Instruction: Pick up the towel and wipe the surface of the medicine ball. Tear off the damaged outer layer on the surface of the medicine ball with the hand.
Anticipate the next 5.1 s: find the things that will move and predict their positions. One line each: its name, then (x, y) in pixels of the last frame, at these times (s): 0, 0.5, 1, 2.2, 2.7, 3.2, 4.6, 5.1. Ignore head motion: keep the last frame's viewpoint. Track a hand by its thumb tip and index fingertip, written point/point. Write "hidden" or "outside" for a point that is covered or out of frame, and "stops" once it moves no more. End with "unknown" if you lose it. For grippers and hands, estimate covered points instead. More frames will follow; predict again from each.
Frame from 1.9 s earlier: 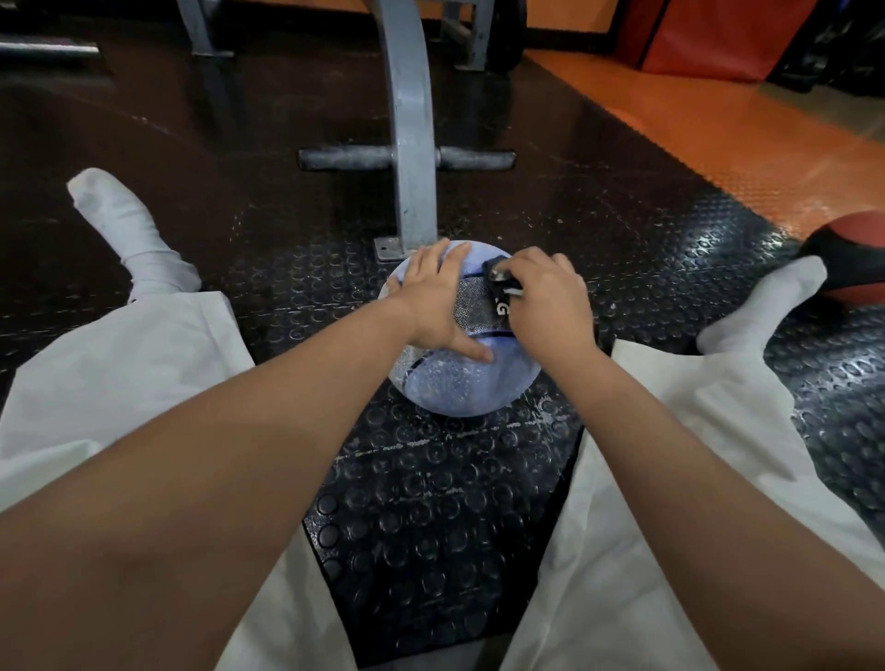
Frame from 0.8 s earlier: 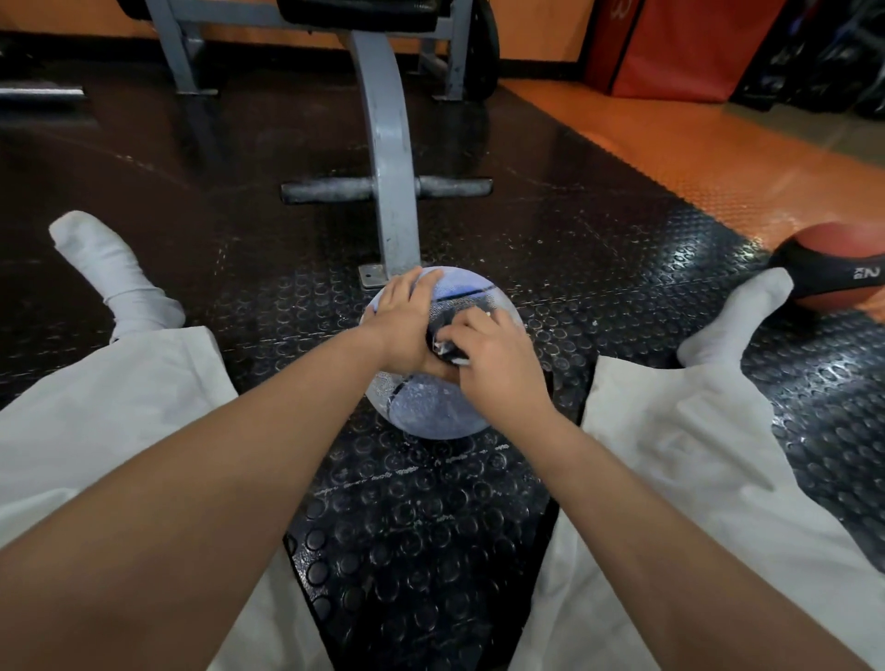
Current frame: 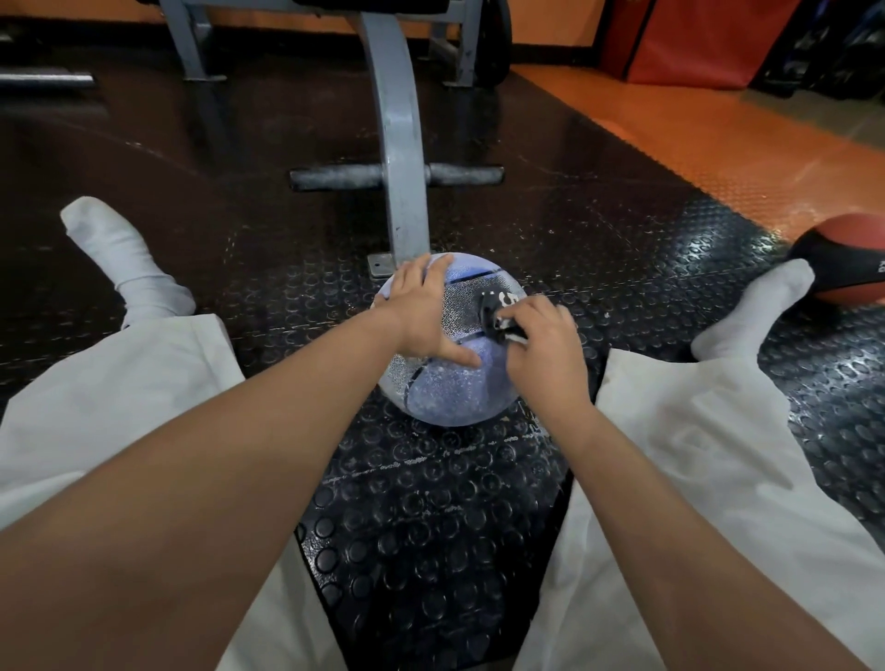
blue and gray 5 kg medicine ball: (452, 340) (447, 341) (450, 342) (452, 332) (455, 381) (453, 446) stops
dark striped towel: (498, 320) (488, 309) (478, 288) (546, 373) (559, 433) (583, 505) (510, 403) (498, 410)
left hand: (479, 364)/(447, 250) (464, 366)/(436, 252) (470, 368)/(445, 255) (366, 294)/(413, 312) (371, 327)/(411, 339) (364, 388)/(409, 407) (474, 327)/(488, 328) (474, 332)/(483, 330)
right hand: (517, 340)/(497, 318) (497, 322)/(478, 302) (498, 297)/(480, 274) (530, 307)/(518, 330) (535, 356)/(523, 379) (546, 409)/(547, 434) (541, 411)/(488, 404) (483, 418)/(492, 405)

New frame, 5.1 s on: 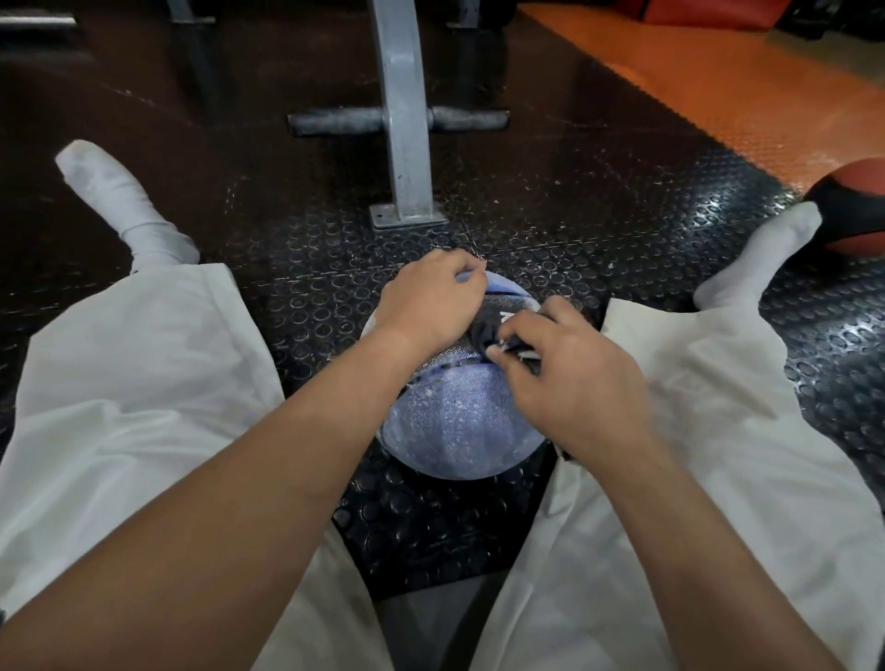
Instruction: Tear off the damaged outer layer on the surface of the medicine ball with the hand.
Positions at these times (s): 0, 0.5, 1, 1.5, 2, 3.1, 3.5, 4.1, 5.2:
blue and gray 5 kg medicine ball: (458, 378) (464, 372) (460, 370) (461, 372) (453, 373) (445, 365) (445, 372) (462, 380) (466, 380)
dark striped towel: (501, 336) (522, 324) (537, 326) (499, 343) (458, 347) (528, 330) (518, 339) (534, 304) (484, 299)
left hand: (478, 266)/(487, 267) (488, 261)/(492, 266) (477, 258)/(478, 267) (483, 262)/(484, 272) (479, 262)/(479, 271) (449, 250)/(456, 259) (462, 258)/(465, 267) (455, 263)/(475, 257) (454, 248)/(483, 269)
right hand: (485, 343)/(494, 333) (497, 320)/(497, 309) (509, 321)/(509, 310) (474, 339)/(473, 322) (444, 358)/(454, 343) (509, 322)/(507, 308) (494, 334)/(494, 320) (514, 295)/(510, 289) (468, 291)/(456, 284)

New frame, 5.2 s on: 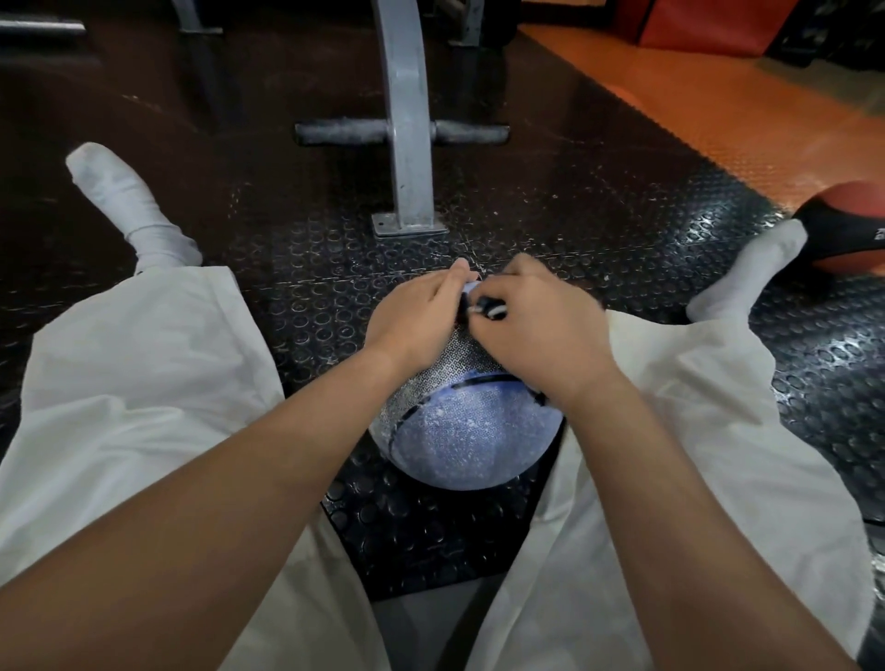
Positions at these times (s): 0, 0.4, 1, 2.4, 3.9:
dark striped towel: (485, 306) (530, 303) (553, 315) (480, 355) (472, 305)
left hand: (458, 256)/(485, 277) (456, 249)/(482, 270) (461, 242)/(482, 269) (463, 249)/(482, 272) (450, 276)/(482, 281)
right hand: (471, 298)/(459, 291) (508, 298)/(501, 302) (516, 305)/(514, 306) (467, 339)/(456, 331) (457, 293)/(453, 282)

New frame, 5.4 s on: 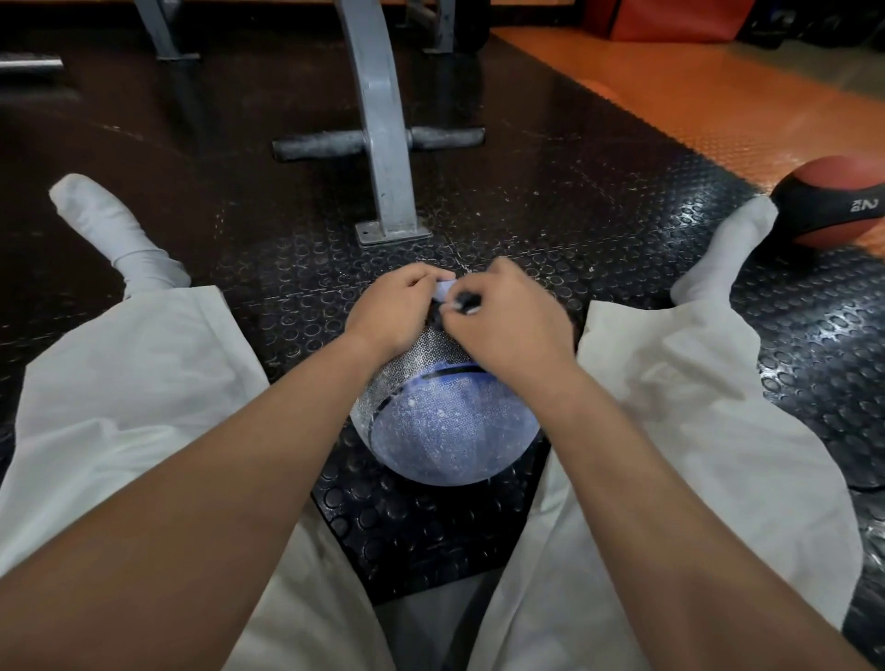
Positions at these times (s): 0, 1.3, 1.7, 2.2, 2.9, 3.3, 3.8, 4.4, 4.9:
blue and gray 5 kg medicine ball: (445, 383) (446, 382) (445, 383) (439, 382) (436, 385) (441, 388) (437, 383) (411, 391) (418, 389)
dark striped towel: (465, 300) (467, 302) (464, 295) (458, 305) (463, 356) (471, 361) (459, 335) (450, 329) (444, 308)
left hand: (430, 278)/(460, 282) (424, 273)/(458, 278) (425, 275)/(454, 279) (414, 275)/(444, 276) (417, 275)/(443, 283) (445, 271)/(447, 285) (452, 272)/(456, 284) (409, 278)/(417, 286) (416, 279)/(419, 288)
right hand: (446, 297)/(439, 293) (445, 294)/(444, 296) (442, 287)/(443, 284) (437, 296)/(436, 296) (437, 349)/(439, 351) (444, 354)/(443, 350) (438, 324)/(432, 324) (438, 318)/(432, 302) (440, 290)/(439, 282)

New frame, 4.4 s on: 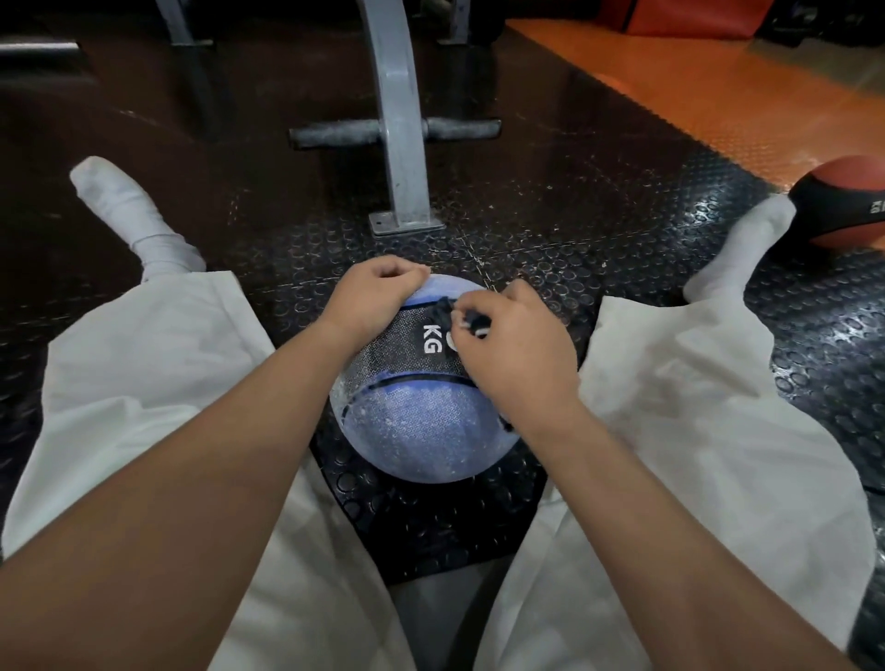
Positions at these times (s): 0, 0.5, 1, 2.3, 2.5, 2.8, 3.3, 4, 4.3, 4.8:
blue and gray 5 kg medicine ball: (426, 379) (433, 378) (440, 376) (462, 368) (459, 371) (463, 369) (461, 369) (468, 372) (460, 374) (461, 376)
dark striped towel: (469, 318) (462, 297) (470, 297) (484, 345) (452, 350) (527, 345) (525, 345) (491, 289) (469, 335) (468, 330)
left hand: (427, 267)/(434, 275) (434, 268)/(437, 277) (445, 268)/(446, 279) (464, 257)/(474, 262) (469, 261)/(478, 266) (470, 260)/(478, 264) (467, 265)/(478, 266) (460, 277)/(499, 275) (442, 275)/(476, 273) (437, 280)/(474, 272)
right hand: (457, 307)/(451, 291) (459, 278)/(458, 271) (463, 283)/(463, 279) (465, 339)/(464, 324) (444, 338)/(444, 324) (510, 334)/(507, 327) (502, 329)/(495, 325) (472, 278)/(469, 268) (454, 320)/(446, 311) (460, 311)/(450, 310)

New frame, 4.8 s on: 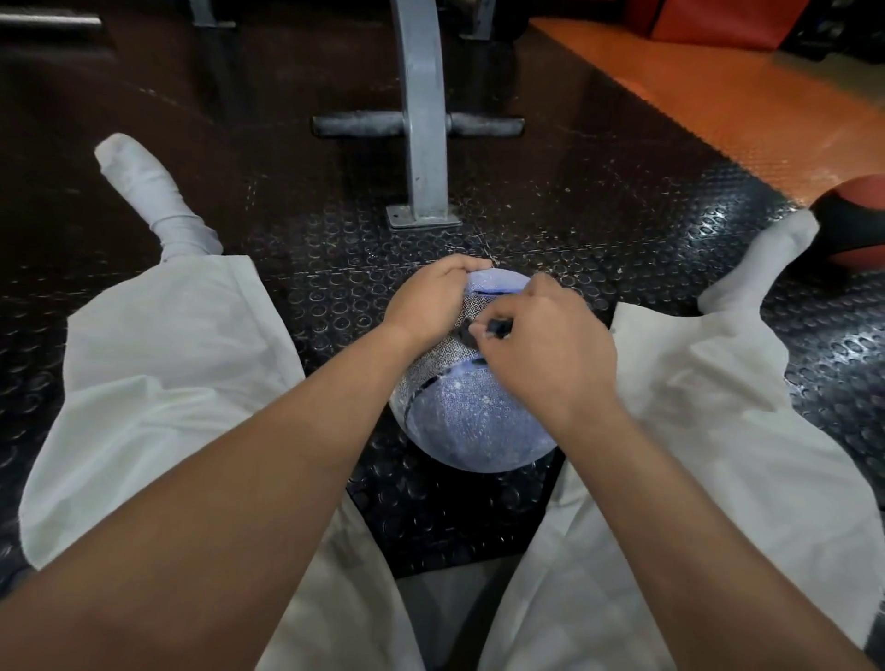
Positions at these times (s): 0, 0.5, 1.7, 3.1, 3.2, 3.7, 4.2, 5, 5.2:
blue and gray 5 kg medicine ball: (481, 374) (483, 375) (507, 375) (497, 373) (495, 372) (505, 364) (503, 365) (495, 368) (490, 363)
dark striped towel: (494, 328) (497, 335) (545, 286) (506, 321) (503, 356) (533, 327) (533, 307) (506, 340) (506, 285)
left hand: (463, 275)/(500, 270) (454, 272)/(490, 267) (480, 269)/(503, 262) (458, 272)/(494, 267) (458, 268)/(494, 264) (469, 264)/(486, 254) (463, 261)/(493, 258) (458, 266)/(493, 265) (445, 267)/(479, 263)
right hand: (487, 308)/(476, 306) (489, 318)/(480, 317) (526, 277)/(523, 284) (507, 305)/(496, 303) (501, 336)/(490, 330) (531, 312)/(522, 303) (536, 305)/(539, 296) (509, 328)/(504, 325) (506, 267)/(501, 257)

